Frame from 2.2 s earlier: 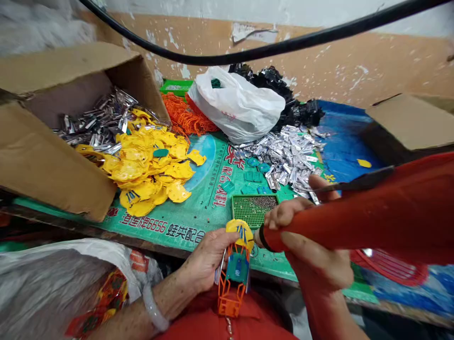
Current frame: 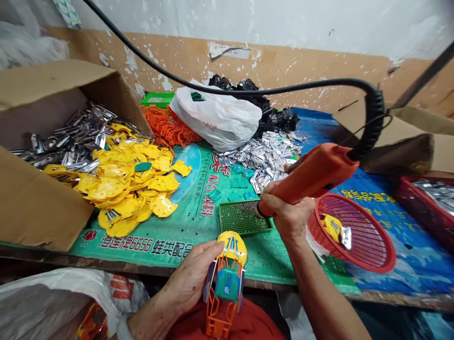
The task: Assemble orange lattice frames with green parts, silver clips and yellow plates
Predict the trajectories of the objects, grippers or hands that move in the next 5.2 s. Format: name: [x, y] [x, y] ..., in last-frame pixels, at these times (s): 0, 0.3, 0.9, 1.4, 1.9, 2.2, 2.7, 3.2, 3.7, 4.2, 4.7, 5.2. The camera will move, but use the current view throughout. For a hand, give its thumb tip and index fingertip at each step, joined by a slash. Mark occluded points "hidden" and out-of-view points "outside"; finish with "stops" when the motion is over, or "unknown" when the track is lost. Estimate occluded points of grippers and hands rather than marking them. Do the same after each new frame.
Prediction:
orange electric screwdriver: [309, 178] [345, 186] [311, 219] [313, 214] [314, 214] [314, 214] [310, 215] [306, 215] [311, 213] [308, 220] [325, 235] [294, 156]
orange frame assembly with yellow plate: [226, 282] [228, 278] [224, 283] [226, 284] [226, 284] [226, 285] [225, 283] [225, 283] [226, 285] [225, 285] [225, 285] [222, 272]
left hand: [229, 242]/[237, 253] [232, 244]/[233, 253] [226, 242]/[228, 256] [230, 245]/[231, 257] [230, 244]/[231, 255] [230, 244]/[231, 255] [231, 248]/[230, 251] [231, 248]/[228, 251] [230, 247]/[226, 254] [228, 245]/[227, 252] [231, 246]/[228, 252] [220, 240]/[215, 243]
right hand: [263, 194]/[269, 193] [283, 205]/[304, 179] [259, 238]/[282, 178] [257, 238]/[279, 183] [252, 235]/[271, 191] [250, 238]/[276, 182] [250, 231]/[270, 194] [251, 234]/[268, 208] [248, 234]/[264, 192] [245, 236]/[265, 194] [237, 244]/[250, 222] unknown

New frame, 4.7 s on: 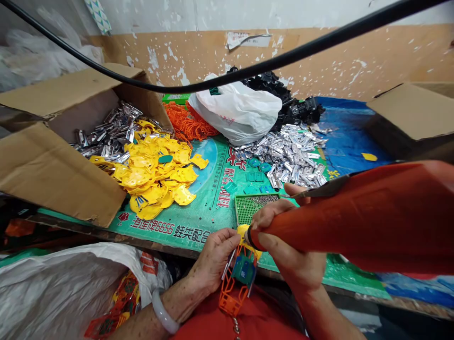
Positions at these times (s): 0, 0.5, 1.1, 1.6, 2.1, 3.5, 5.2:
orange electric screwdriver: [355, 217] [324, 144] [306, 100] stops
orange frame assembly with yellow plate: [241, 269] [238, 257] [376, 257] outside [174, 322] hidden hidden
left hand: [247, 235]/[244, 241] [237, 228]/[232, 231] [257, 240]/[267, 228] outside/[332, 307] outside/[158, 307] [156, 278]/[164, 259] [207, 149]/[207, 143]

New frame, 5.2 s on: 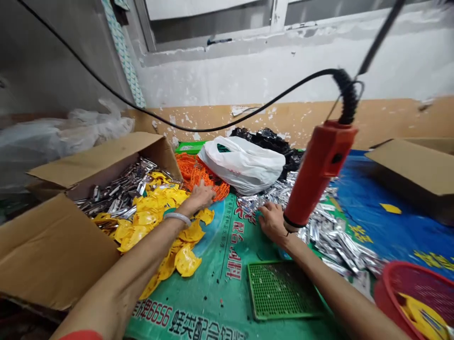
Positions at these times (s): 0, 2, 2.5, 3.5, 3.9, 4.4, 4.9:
orange lattice frame: hidden hidden [220, 335] [234, 337] outside outside outside
green plastic part: hidden hidden hidden [249, 338] outside outside outside
right hand: [255, 214]/[257, 206] outside/[232, 329] outside/[241, 331] outside/[247, 321] outside/[245, 321] outside/[251, 328] outside/[254, 329]

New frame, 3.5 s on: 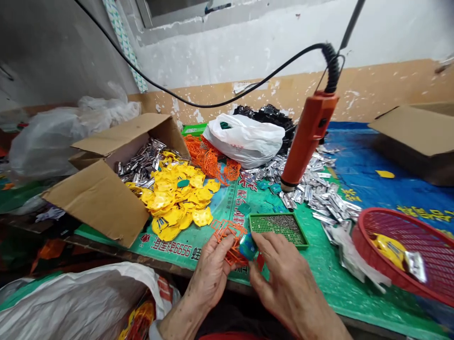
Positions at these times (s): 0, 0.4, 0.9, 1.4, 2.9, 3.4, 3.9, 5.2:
orange electric screwdriver: [307, 140] [307, 140] [307, 140] [307, 140] [311, 132] [330, 182] [341, 186] [357, 202]
orange lattice frame: [238, 246] [239, 248] [243, 252] [245, 252] [255, 268] [261, 267] stops
green plastic part: [248, 247] [247, 249] [250, 253] [252, 253] [258, 267] [264, 265] stops
left hand: [237, 235]/[237, 231] [241, 238]/[244, 235] [242, 242]/[246, 238] [244, 245]/[248, 243] [265, 268]/[266, 259] [270, 267]/[271, 258] stops
right hand: [257, 259]/[246, 239] [252, 259]/[245, 239] [249, 259]/[250, 242] [251, 260]/[252, 245] [283, 146]/[292, 130] [293, 191]/[303, 190] [301, 195]/[310, 191] [332, 203]/[341, 176]

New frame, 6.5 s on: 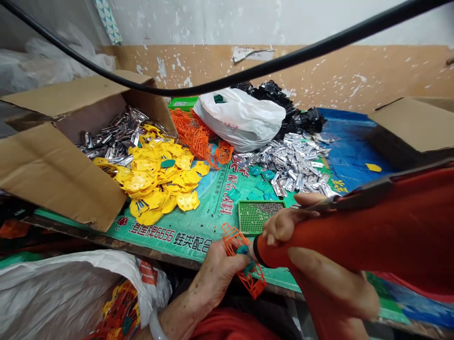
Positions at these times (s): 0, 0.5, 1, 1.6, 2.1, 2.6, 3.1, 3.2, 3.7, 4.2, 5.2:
orange electric screwdriver: [362, 231] [421, 184] [359, 187] [354, 188] [400, 216] [386, 228] [383, 223] [382, 224] [381, 221] [379, 227] [366, 189]
orange lattice frame: [243, 260] [247, 258] [249, 257] [244, 255] [245, 255] [245, 256] [246, 256] [245, 256] [243, 255] [244, 254] [244, 247]
green plastic part: [245, 258] [250, 259] [252, 256] [246, 251] [244, 249] [245, 249] [245, 250] [245, 249] [243, 249] [244, 248] [247, 247]
left hand: [254, 260]/[256, 258] [256, 262]/[265, 253] [259, 255]/[254, 254] [253, 249]/[248, 245] [248, 247]/[248, 238] [250, 248]/[251, 237] [251, 248]/[251, 238] [251, 248]/[250, 237] [248, 248]/[249, 238] [249, 246]/[250, 240] [249, 243]/[252, 243]
right hand: [291, 245]/[301, 199] [323, 193]/[340, 182] [303, 194]/[311, 195] [298, 194]/[308, 196] [357, 215]/[369, 173] [360, 245]/[359, 185] [339, 235]/[343, 187] [336, 235]/[340, 188] [319, 240]/[321, 192] [328, 243]/[330, 187] [305, 195]/[312, 196]

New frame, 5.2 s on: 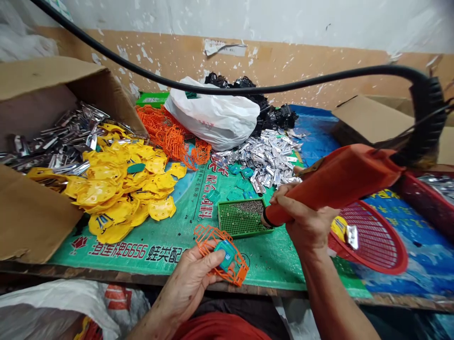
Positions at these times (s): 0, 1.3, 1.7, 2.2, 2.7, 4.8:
orange electric screwdriver: [332, 184] [329, 259] [330, 255] [330, 266] hidden [306, 101]
orange lattice frame: [222, 255] [221, 258] [223, 258] [220, 259] [221, 259] [193, 270]
green plastic part: [226, 254] [224, 251] [227, 251] [225, 252] [224, 251] [197, 263]
left hand: [227, 250]/[231, 248] [225, 251]/[231, 243] [227, 253]/[233, 243] [226, 254]/[231, 248] [226, 251]/[231, 244] [195, 249]/[205, 242]
right hand: [278, 194]/[286, 194] [326, 274]/[320, 192] [310, 267]/[311, 193] [282, 278]/[289, 207] unknown

